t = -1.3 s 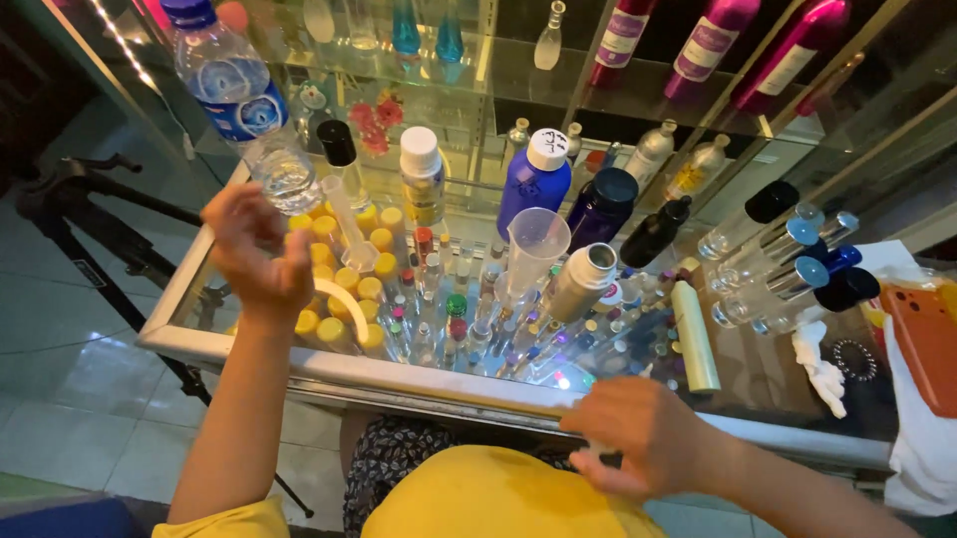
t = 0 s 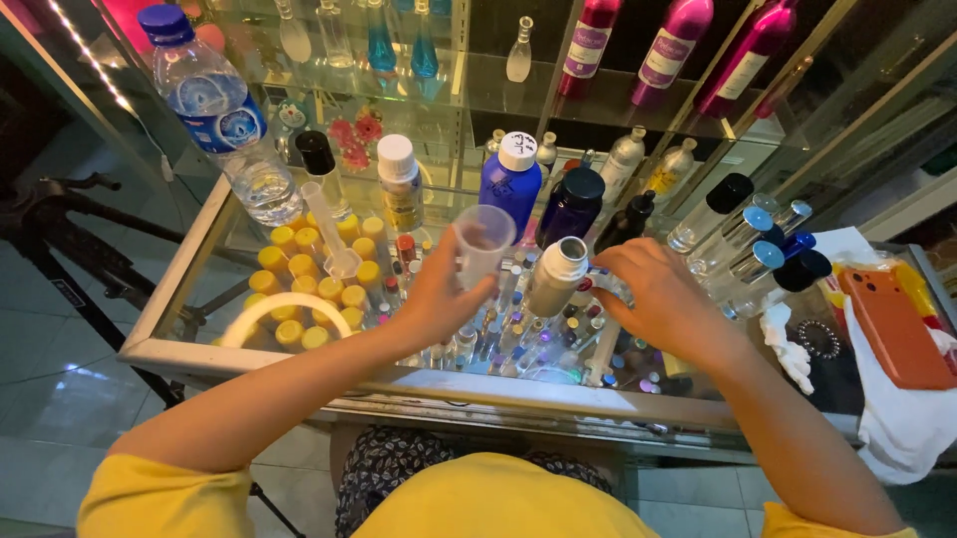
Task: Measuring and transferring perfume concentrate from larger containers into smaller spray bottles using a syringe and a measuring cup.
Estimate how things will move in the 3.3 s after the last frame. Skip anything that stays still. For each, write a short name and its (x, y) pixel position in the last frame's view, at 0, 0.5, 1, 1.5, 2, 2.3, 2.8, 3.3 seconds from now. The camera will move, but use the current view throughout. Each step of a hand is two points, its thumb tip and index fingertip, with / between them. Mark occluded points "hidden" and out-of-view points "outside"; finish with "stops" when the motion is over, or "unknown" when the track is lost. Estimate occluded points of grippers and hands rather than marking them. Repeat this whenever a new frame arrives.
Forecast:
clear plastic measuring cup: (480, 254) (409, 247) (411, 238) (432, 180) (449, 135) (464, 122) (493, 62) (407, 253)
clear plastic syringe: (603, 353) (603, 353) (603, 353) (603, 353) (603, 353) (603, 353) (616, 368) (801, 254)
left hand: (497, 279)/(484, 230) (427, 274)/(412, 223) (439, 260)/(413, 225) (464, 210)/(428, 168) (492, 163)/(457, 104) (506, 150)/(473, 88) (539, 106)/(501, 32) (435, 276)/(417, 246)
right hand: (600, 292)/(593, 268) (573, 301)/(572, 293) (578, 297)/(573, 280) (579, 297)/(581, 282) (591, 298)/(574, 273) (651, 348)/(614, 325) (620, 370)/(601, 374) (798, 270)/(807, 236)

